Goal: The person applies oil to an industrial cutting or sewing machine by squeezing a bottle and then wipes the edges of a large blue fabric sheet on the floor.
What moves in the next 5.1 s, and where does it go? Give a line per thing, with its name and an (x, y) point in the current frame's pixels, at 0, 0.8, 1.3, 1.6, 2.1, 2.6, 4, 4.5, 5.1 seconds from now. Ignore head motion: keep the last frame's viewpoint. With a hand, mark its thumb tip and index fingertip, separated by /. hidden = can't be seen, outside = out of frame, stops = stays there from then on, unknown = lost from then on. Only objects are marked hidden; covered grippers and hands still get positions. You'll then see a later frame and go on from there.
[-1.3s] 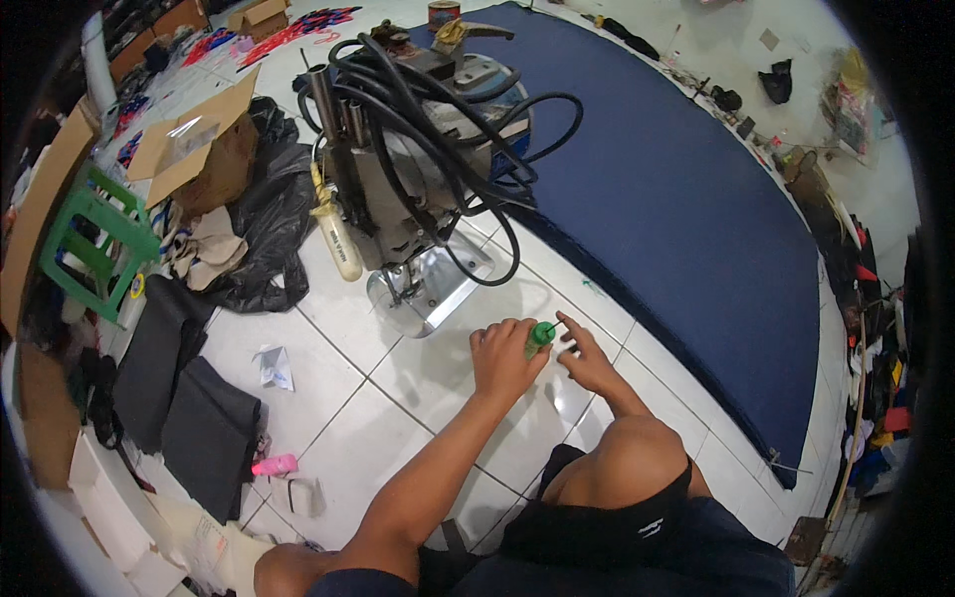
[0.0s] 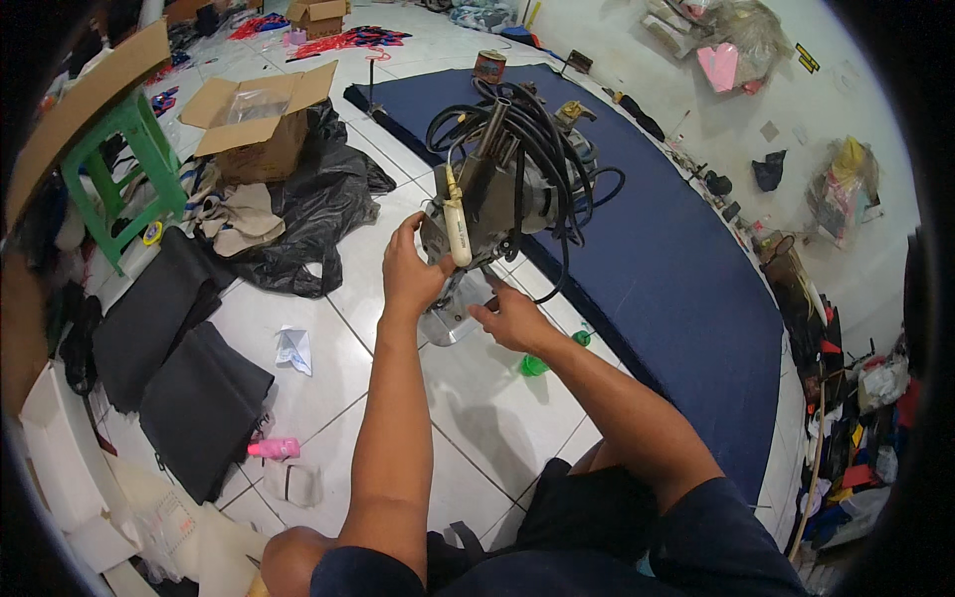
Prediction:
fabric cutting machine with coiled black cable: (500, 201) (482, 195) (487, 195) (488, 194) (489, 192) (489, 193) (490, 196) (484, 191) (462, 200)
left hand: (450, 258)/(416, 216) (446, 259)/(407, 217) (445, 259)/(411, 214) (447, 259)/(411, 214) (450, 259)/(413, 210) (451, 259)/(418, 209) (446, 264)/(414, 211) (448, 261)/(412, 212) (426, 272)/(386, 234)
right hand: (469, 307)/(485, 284) (485, 253)/(489, 246) (503, 242)/(495, 245) (502, 239)/(496, 243) (501, 240)/(499, 246) (503, 241)/(502, 247) (670, 247)/(665, 257) (617, 297)/(619, 304) (533, 383)/(543, 341)

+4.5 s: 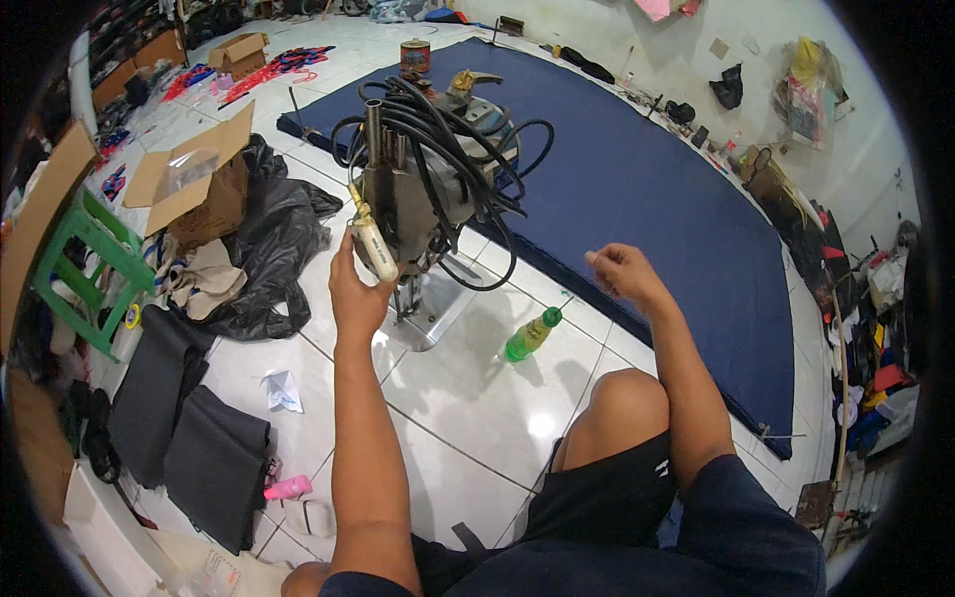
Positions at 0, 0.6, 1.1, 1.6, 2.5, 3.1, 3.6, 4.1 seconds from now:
green plastic oil bottle: (530, 336) (526, 342) (615, 407) (773, 540) (792, 542) (870, 396) (854, 355) (854, 309)
fabric cutting machine with coiled black cable: (424, 187) (405, 201) (393, 230) (393, 230) hidden hidden hidden hidden
left hand: (397, 270)/(349, 231) (380, 286)/(333, 259) (369, 554)/(340, 522) (374, 354)/(356, 354) (737, 150)/(729, 152) (795, 196)/(782, 198) (779, 179)/(774, 182) (797, 182)/(786, 182)
right hand: (585, 261)/(590, 268) (523, 367)/(526, 321) (617, 401)/(632, 372) (810, 520)/(805, 525) (838, 484)/(828, 514) (881, 365)/(880, 381) (865, 326)/(866, 340) (858, 285)/(858, 296)

